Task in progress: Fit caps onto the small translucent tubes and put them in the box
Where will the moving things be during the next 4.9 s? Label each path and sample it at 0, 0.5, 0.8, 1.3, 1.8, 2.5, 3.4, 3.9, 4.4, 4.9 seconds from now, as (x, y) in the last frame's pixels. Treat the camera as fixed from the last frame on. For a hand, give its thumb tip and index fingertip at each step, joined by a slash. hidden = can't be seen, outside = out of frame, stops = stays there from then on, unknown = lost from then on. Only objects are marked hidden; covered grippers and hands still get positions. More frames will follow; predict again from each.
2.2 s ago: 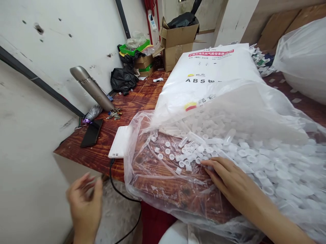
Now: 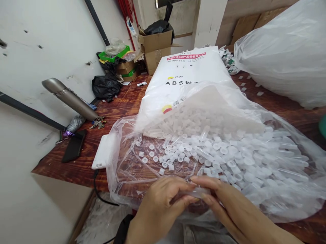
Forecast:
small translucent tube: (196, 193) (175, 162) (167, 139) (160, 156) (165, 179) (171, 185) (158, 135) (168, 177) (168, 187) (177, 197)
small translucent tube: hidden hidden hidden (173, 156) (178, 172) (184, 179) (175, 173) (170, 170) (170, 178) (178, 187)
small translucent tube: hidden hidden hidden hidden hidden hidden hidden (183, 170) (183, 178) (188, 184)
small white cap: hidden hidden hidden (196, 156) (195, 173) (198, 182) hidden hidden hidden hidden
small white cap: hidden hidden hidden hidden hidden hidden hidden (191, 170) (192, 178) (196, 184)
left hand: (195, 197)/(193, 190) (170, 165)/(173, 160) (168, 141)/(164, 141) (173, 150)/(175, 153) (179, 171)/(181, 170) (185, 177)/(186, 177) (157, 138)/(158, 137) (175, 174)/(179, 167) (182, 183)/(180, 176) (185, 188)/(184, 183)
right hand: (205, 194)/(192, 178) (188, 172)/(181, 160) (189, 166)/(178, 164) (199, 162)/(196, 157) (202, 177)/(196, 175) (201, 178)/(189, 167) (186, 168)/(176, 165) (191, 173)/(181, 162) (195, 179)/(189, 176) (195, 186)/(183, 172)

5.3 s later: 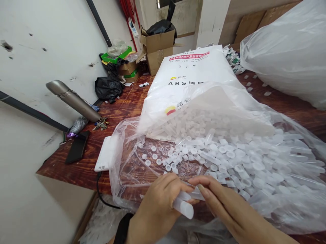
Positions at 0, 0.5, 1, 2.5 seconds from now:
small translucent tube: (184, 207) (170, 157) (162, 135) (167, 179)
left hand: (193, 198)/(190, 193) (168, 160)/(173, 150) (161, 137)/(159, 134) (175, 157)/(173, 157)
right hand: (203, 191)/(189, 181) (198, 168)/(190, 157) (194, 168)/(186, 163) (197, 175)/(193, 168)

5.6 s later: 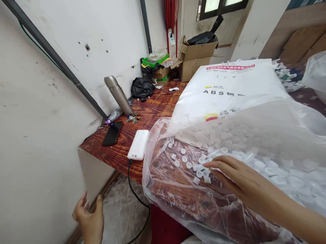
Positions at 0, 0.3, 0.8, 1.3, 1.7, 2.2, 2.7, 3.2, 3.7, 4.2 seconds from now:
small translucent tube: hidden hidden hidden hidden (204, 159) (235, 199) (236, 206) (252, 213) (250, 213) (256, 216)
small white cap: hidden hidden hidden hidden (221, 186) (261, 199) (261, 209) hidden hidden hidden
left hand: (105, 190)/(92, 192) (160, 166)/(165, 163) (170, 150)/(173, 149) (200, 156)/(194, 155) (203, 162)/(203, 159) (234, 204)/(234, 194) (240, 214)/(239, 204) (247, 213)/(247, 212) (251, 215)/(246, 209) (251, 214)/(249, 211)
right hand: (213, 171)/(203, 168) (174, 148)/(170, 143) (191, 167)/(181, 162) (231, 193)/(210, 184) (240, 196)/(222, 187) (261, 200)/(247, 190) (264, 213)/(251, 204) (266, 217)/(247, 202) (258, 219)/(240, 194) (261, 219)/(244, 198)

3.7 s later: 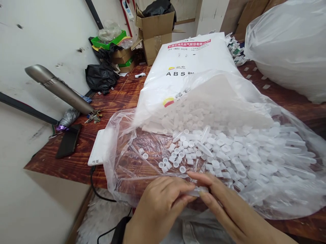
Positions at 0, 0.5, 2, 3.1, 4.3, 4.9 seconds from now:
small translucent tube: (196, 192) (200, 194) (176, 142) (171, 172) outside outside
small translucent tube: hidden hidden hidden (179, 163) (178, 243) outside
left hand: (194, 197)/(193, 190) (194, 196)/(195, 191) (176, 145)/(178, 142) (178, 171)/(178, 158) outside/(179, 219) outside
right hand: (203, 195)/(189, 176) (205, 194)/(193, 180) (202, 162)/(193, 154) (217, 182)/(208, 175) (177, 197)/(176, 187) outside/(238, 240)

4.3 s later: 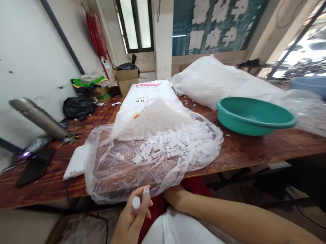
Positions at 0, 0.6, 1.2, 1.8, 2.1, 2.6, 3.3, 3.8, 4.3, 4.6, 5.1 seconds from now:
small translucent tube: (136, 203) (152, 195) (151, 172) (159, 172) (162, 171) (160, 158) (144, 146) (141, 152) (147, 159) (145, 158) (146, 142)
small translucent tube: (146, 195) (163, 191) (159, 165) (163, 162) (165, 161) (158, 153) (149, 143) (145, 148) (149, 154) (149, 153) (150, 140)
small translucent tube: (161, 155) (161, 155) (161, 155) (161, 155) (161, 155) (161, 155) (156, 146) (155, 149) (162, 154) (160, 154) hidden
small white cap: hidden (178, 170) (163, 159) hidden hidden hidden hidden hidden hidden hidden hidden
small white cap: hidden hidden hidden hidden hidden hidden (171, 138) (163, 145) (168, 150) (167, 149) hidden
left hand: (149, 194)/(149, 187) (163, 191)/(164, 194) (159, 168)/(160, 172) (161, 169)/(162, 165) (163, 169)/(164, 166) (157, 159)/(160, 157) (157, 140)/(156, 144) (151, 141)/(151, 145) (157, 145)/(156, 150) (156, 146)/(156, 150) (158, 137)/(155, 140)
right hand: (155, 193)/(153, 185) (177, 174)/(171, 169) (164, 161)/(161, 159) (166, 161)/(156, 153) (168, 157)/(158, 151) (174, 148)/(163, 145) (172, 139)/(166, 137) (165, 148)/(163, 143) (169, 147)/(162, 144) (165, 153)/(161, 142) (169, 141)/(163, 136)

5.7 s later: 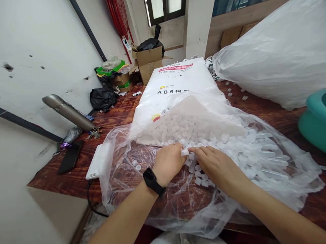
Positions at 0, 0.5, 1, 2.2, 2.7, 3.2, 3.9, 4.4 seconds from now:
small translucent tube: (184, 152) (177, 173) (179, 202) hidden hidden hidden hidden hidden
small translucent tube: (187, 162) (188, 165) (192, 183) hidden hidden hidden hidden hidden
small white cap: hidden (196, 162) (201, 183) hidden hidden hidden hidden hidden
left hand: (184, 154)/(182, 152) (185, 169)/(184, 166) (183, 189)/(186, 182) unknown
right hand: (205, 159)/(189, 152) (198, 164)/(191, 159) (197, 186)/(182, 169) unknown

